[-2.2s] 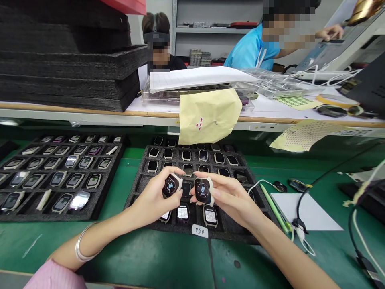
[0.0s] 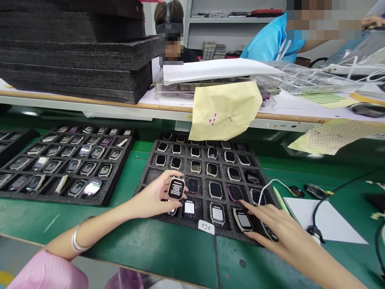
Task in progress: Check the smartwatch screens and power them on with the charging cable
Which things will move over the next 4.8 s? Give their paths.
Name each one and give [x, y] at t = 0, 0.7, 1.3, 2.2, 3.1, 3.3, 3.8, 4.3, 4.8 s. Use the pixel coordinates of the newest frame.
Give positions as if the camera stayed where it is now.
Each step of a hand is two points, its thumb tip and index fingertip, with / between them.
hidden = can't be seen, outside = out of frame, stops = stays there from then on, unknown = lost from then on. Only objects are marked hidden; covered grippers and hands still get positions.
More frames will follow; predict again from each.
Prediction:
silver smartwatch: [176, 189] [158, 175] [154, 174] stops
silver smartwatch: [271, 232] [271, 232] [271, 232] [248, 182] [220, 185] [219, 185] [220, 188] [221, 188] [223, 185]
silver smartwatch: hidden [174, 181] [174, 181] [193, 173] [186, 180] [186, 182] [184, 182] [182, 178] [184, 179]
white charging cable: [274, 181] [267, 179] [283, 176] stops
left hand: [180, 203]/[183, 176] [166, 183]/[164, 166] [163, 176]/[162, 170] [201, 163]/[201, 156] [193, 186]/[197, 163] [194, 186]/[197, 164] [191, 188]/[198, 172] [190, 183]/[196, 166] [191, 184]/[197, 167]
right hand: [250, 227]/[243, 201] [273, 234]/[266, 218] [306, 242]/[295, 232] [249, 171]/[236, 164] [229, 188]/[215, 170] [225, 185]/[212, 168] [225, 191]/[215, 174] [225, 191]/[216, 173] [226, 188]/[218, 171]

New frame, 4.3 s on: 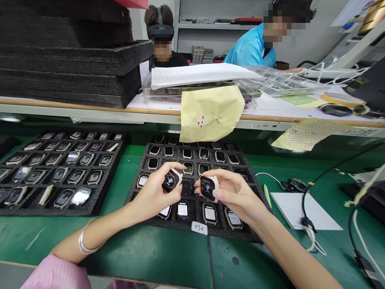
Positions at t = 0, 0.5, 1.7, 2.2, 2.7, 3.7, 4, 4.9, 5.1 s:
silver smartwatch: [209, 188] [211, 185] [203, 187] [198, 185] [200, 193] [200, 193] [202, 190] [199, 182] [200, 184]
silver smartwatch: [172, 181] [174, 181] [177, 184] [171, 184] [172, 189] [171, 187] [170, 184] [170, 180] [174, 182]
left hand: [180, 185]/[185, 168] [181, 186]/[186, 168] [180, 186]/[185, 171] [180, 190]/[182, 176] [180, 195]/[184, 180] [179, 193]/[183, 182] [179, 189]/[182, 178] [180, 186]/[180, 169] [180, 187]/[182, 170]
right hand: [213, 191]/[204, 174] [214, 188]/[206, 171] [204, 184]/[197, 167] [205, 183]/[195, 167] [206, 193]/[196, 177] [203, 197]/[196, 181] [205, 193]/[198, 177] [205, 179]/[195, 168] [204, 180]/[194, 167]

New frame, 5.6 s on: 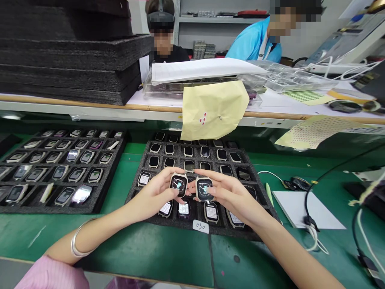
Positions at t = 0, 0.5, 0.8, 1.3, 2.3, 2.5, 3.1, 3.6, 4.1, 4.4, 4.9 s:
silver smartwatch: [205, 189] [208, 193] [247, 214] [264, 224] [268, 229] [268, 229] hidden hidden hidden hidden hidden
purple smartwatch: hidden hidden hidden hidden [190, 185] [195, 178] [184, 168] [184, 176] stops
silver smartwatch: [251, 192] [251, 192] [251, 192] [251, 192] [258, 176] [243, 166] [214, 169] [216, 176] [213, 181] stops
left hand: [182, 189]/[187, 173] [182, 193]/[188, 173] [187, 188]/[190, 175] [184, 200]/[186, 172] [196, 188]/[191, 186] [201, 175]/[197, 177] [198, 171]/[194, 157] [194, 182]/[194, 162] [190, 185]/[196, 169] [191, 183]/[195, 168] [191, 182]/[194, 166]
right hand: [205, 187]/[195, 168] [207, 206]/[197, 170] [244, 221]/[237, 198] [268, 234]/[258, 211] [252, 172]/[247, 168] [238, 157]/[230, 151] [216, 169]/[210, 157] [221, 177]/[208, 159] [218, 183]/[205, 166] stops

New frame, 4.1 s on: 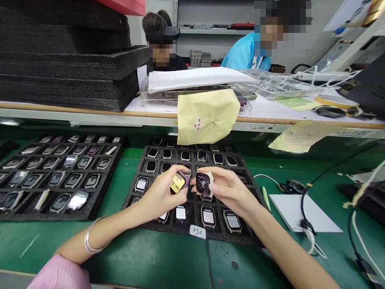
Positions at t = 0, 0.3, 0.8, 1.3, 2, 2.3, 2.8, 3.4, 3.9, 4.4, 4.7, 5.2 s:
left hand: [185, 189]/[191, 173] [186, 187]/[190, 171] [186, 185]/[189, 170] [189, 184]/[188, 169] [181, 186]/[186, 171] [183, 188]/[188, 172] [183, 188]/[187, 174] [183, 190]/[186, 175] [182, 192]/[186, 178] [182, 189]/[185, 176] [181, 190]/[185, 176] [183, 181]/[182, 171]
right hand: [211, 186]/[200, 169] [208, 186]/[198, 169] [209, 186]/[199, 170] [207, 183]/[196, 167] [205, 180]/[197, 164] [203, 181]/[196, 167] [204, 186]/[194, 172] [203, 188]/[193, 175] [203, 186]/[196, 174] [203, 189]/[195, 175] [204, 188]/[196, 175] [203, 179]/[193, 169]

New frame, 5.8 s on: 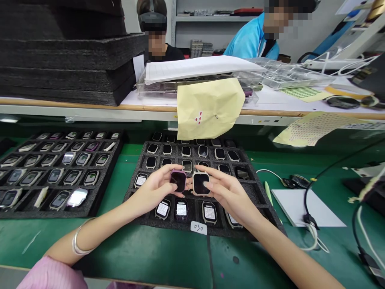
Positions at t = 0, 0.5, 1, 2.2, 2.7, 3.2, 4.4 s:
silver smartwatch: [201, 183] [197, 184] [199, 191] [224, 212] [224, 211] [215, 200] [202, 183]
left hand: [181, 184]/[187, 168] [183, 189]/[185, 171] [183, 192]/[187, 174] unknown
right hand: [203, 181]/[195, 165] [204, 180]/[194, 165] [203, 191]/[193, 174] [219, 216]/[204, 194] [220, 216]/[203, 192] [215, 202]/[198, 182] [202, 181]/[196, 165]

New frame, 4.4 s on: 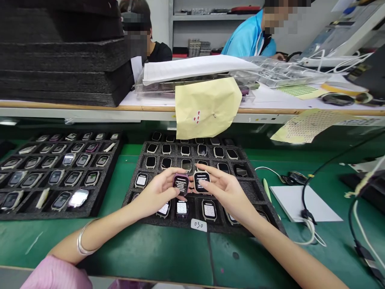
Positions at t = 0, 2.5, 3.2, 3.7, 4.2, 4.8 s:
purple smartwatch: [180, 185] hidden hidden [175, 213] stops
silver smartwatch: [202, 181] hidden hidden [258, 227] stops
purple smartwatch: hidden hidden hidden [235, 204] [213, 168] [207, 175]

